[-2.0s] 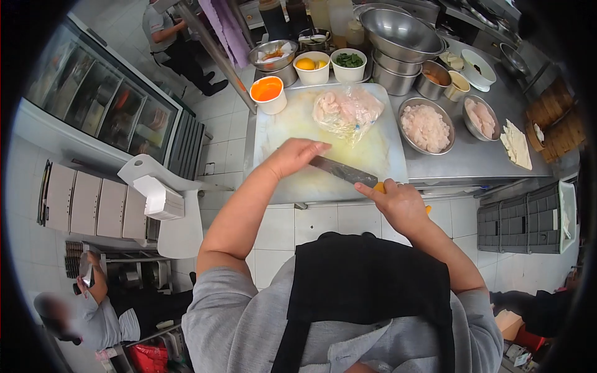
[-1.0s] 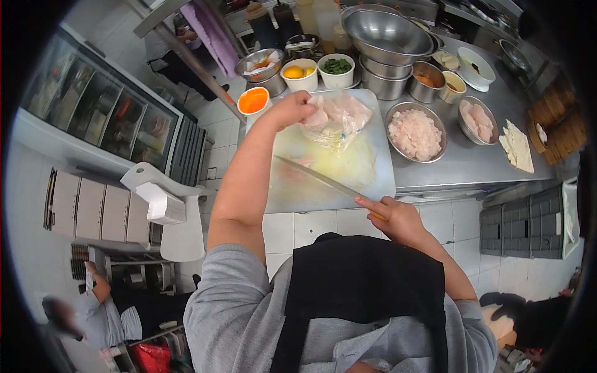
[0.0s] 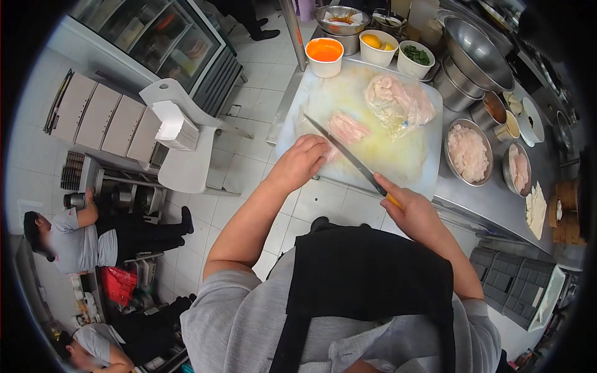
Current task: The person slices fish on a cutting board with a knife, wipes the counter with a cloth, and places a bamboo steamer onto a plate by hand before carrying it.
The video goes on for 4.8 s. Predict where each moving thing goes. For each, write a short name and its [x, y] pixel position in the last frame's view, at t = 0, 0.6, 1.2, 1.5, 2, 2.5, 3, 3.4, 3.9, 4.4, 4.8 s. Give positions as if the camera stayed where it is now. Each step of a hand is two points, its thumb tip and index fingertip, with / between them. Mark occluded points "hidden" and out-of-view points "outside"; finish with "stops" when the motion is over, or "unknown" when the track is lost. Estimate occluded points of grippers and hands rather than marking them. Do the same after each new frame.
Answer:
yellow-handled knife: [356, 163] [334, 144] [350, 164] [333, 146] [346, 163] [344, 161] [331, 151] [346, 158] [364, 149] [399, 149] [435, 149]
left hand: [321, 160]/[328, 146] [328, 160]/[330, 147] [327, 156]/[328, 147] [328, 157]/[327, 146] [325, 154]/[325, 146] [326, 154]/[324, 146] [323, 154]/[320, 145] [328, 144]/[331, 139] [313, 127]/[317, 121] [334, 132]/[340, 125] [371, 93]/[381, 92]
right hand: [386, 202]/[379, 171] [365, 182]/[354, 154] [381, 203]/[369, 172] [360, 183]/[350, 151] [380, 208]/[369, 176] [380, 204]/[368, 171] [360, 189]/[346, 160] [377, 189]/[353, 165] [386, 197]/[380, 168] [409, 207]/[416, 174] [433, 211]/[446, 180]

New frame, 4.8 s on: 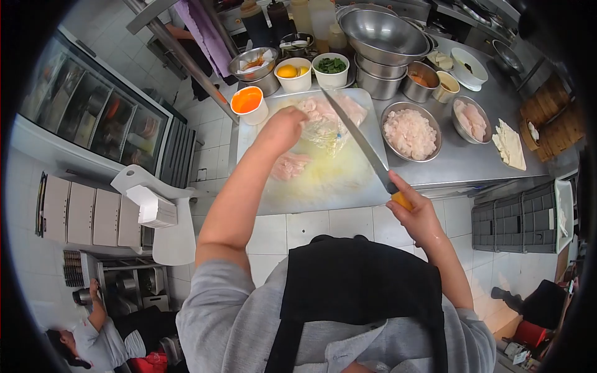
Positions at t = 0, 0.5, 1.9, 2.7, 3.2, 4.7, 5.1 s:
yellow-handled knife: [367, 149] [376, 152] [302, 197] [305, 198] [289, 189] [335, 164] [330, 171]
raw fish fillet piece: [309, 110] [321, 105] [281, 193] [282, 193] [278, 194] hidden hidden
left hand: [294, 124]/[303, 119] [312, 104]/[310, 98] [282, 199]/[279, 192] [281, 198]/[278, 188] [281, 198]/[274, 189] [306, 176]/[299, 154] [290, 165]/[260, 152]
right hand: [389, 205]/[389, 172] [398, 206]/[398, 173] [343, 223]/[325, 198] [351, 223]/[328, 200] [329, 213]/[308, 191] [360, 215]/[358, 181] [359, 204]/[349, 175]

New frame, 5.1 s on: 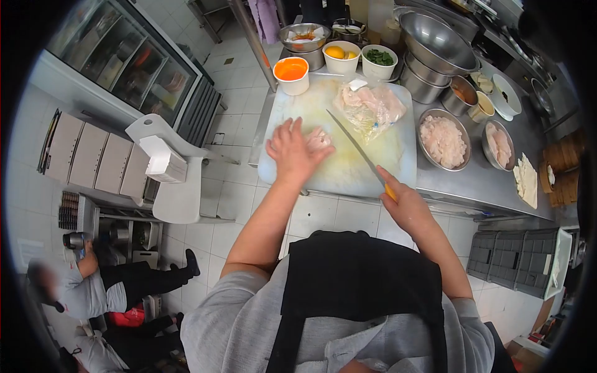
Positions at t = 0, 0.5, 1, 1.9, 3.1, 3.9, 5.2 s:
yellow-handled knife: [364, 156] [362, 152] [351, 154] [344, 155] [338, 142] [333, 142] [346, 158]
left hand: [324, 142]/[297, 122] [270, 132]/[272, 123] [321, 144]/[307, 129] [327, 149]/[306, 126] [325, 149]/[312, 131] [323, 147]/[312, 134] [324, 152]/[308, 129]
right hand: [385, 195]/[381, 165] [380, 191]/[378, 160] [370, 192]/[367, 161] [374, 197]/[363, 169] [365, 183]/[356, 153] [361, 182]/[352, 153] [371, 192]/[363, 163]

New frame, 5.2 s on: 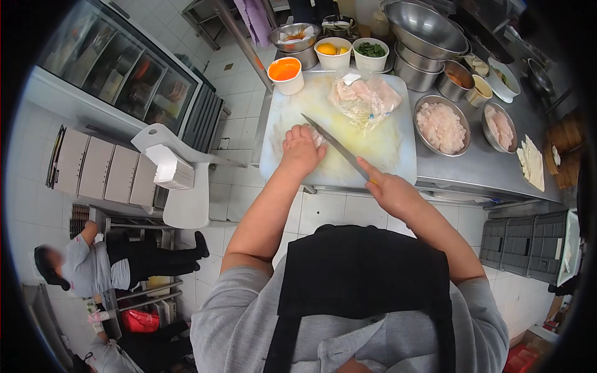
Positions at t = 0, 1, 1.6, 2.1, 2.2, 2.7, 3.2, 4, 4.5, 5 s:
yellow-handled knife: [342, 150] [322, 138] [336, 153] [318, 139] [328, 148] [334, 147] [330, 153] [310, 138] [332, 161] [326, 154]
pile of raw fish strips: [313, 138] [316, 141] [310, 143] [313, 142] [313, 143] [307, 142] [308, 144] [309, 146] [302, 149] [304, 149]
left hand: [323, 147]/[305, 125] [321, 147]/[309, 134] [317, 152]/[299, 130] [317, 148]/[303, 135] [318, 147]/[304, 135] [315, 147]/[296, 131] [312, 148]/[299, 137] [316, 149]/[299, 136] [311, 154]/[289, 136] [309, 152]/[296, 139]
right hand: [370, 183]/[360, 154] [351, 175]/[340, 148] [368, 189]/[355, 158] [347, 172]/[335, 146] [357, 183]/[344, 155] [363, 182]/[353, 154] [364, 189]/[350, 160] [338, 170]/[325, 145] [365, 195]/[352, 166] [358, 191]/[344, 163]

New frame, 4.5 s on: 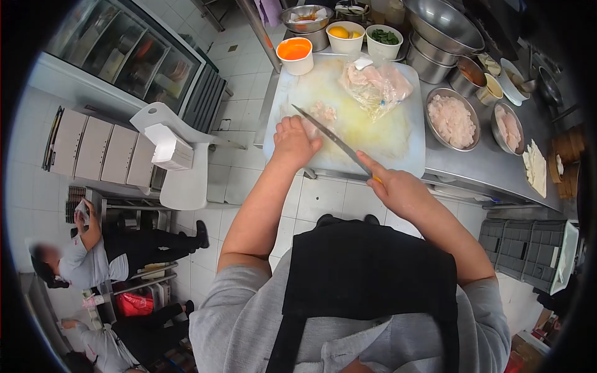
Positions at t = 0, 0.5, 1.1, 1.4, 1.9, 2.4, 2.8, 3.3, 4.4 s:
yellow-handled knife: [341, 145] [345, 134] [329, 116] [338, 134] [336, 132] [323, 135] [320, 129] [314, 120] [364, 126]
pile of raw fish strips: [309, 131] [312, 131] [313, 128] [308, 122] [304, 124] [304, 127] [305, 128] [307, 126] [301, 121]
left hand: [318, 137]/[296, 117] [315, 135]/[302, 121] [315, 134]/[303, 119] [313, 127]/[300, 117] [315, 133]/[292, 109] [313, 133]/[294, 119] [312, 130]/[296, 120] [311, 127]/[297, 119] [300, 132]/[293, 103]
right hand: [374, 182]/[362, 151] [367, 178]/[354, 148] [347, 158]/[333, 131] [368, 174]/[355, 146] [369, 168]/[358, 139] [365, 178]/[351, 148] [364, 174]/[348, 145] [349, 159]/[333, 131] [358, 148]/[346, 132]

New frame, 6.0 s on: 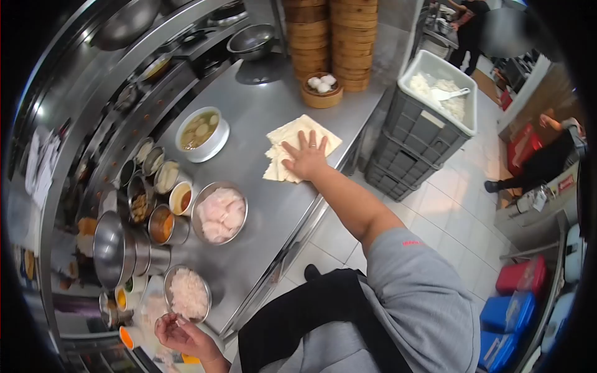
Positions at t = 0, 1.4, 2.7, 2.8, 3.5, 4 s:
yellow-handled knife: [185, 357] hidden [158, 372] [157, 372] outside outside
cream cloth: [300, 147] [296, 188] [261, 220] stops
left hand: [180, 319]/[161, 317] [148, 339]/[128, 335] [143, 368]/[137, 364] [146, 370]/[140, 366] [178, 367]/[162, 353] [151, 343]/[153, 342]
right hand: [286, 158]/[288, 138] [257, 210]/[245, 197] [194, 365]/[180, 355] [194, 368]/[182, 357] outside/[184, 363] [221, 371]/[218, 362]

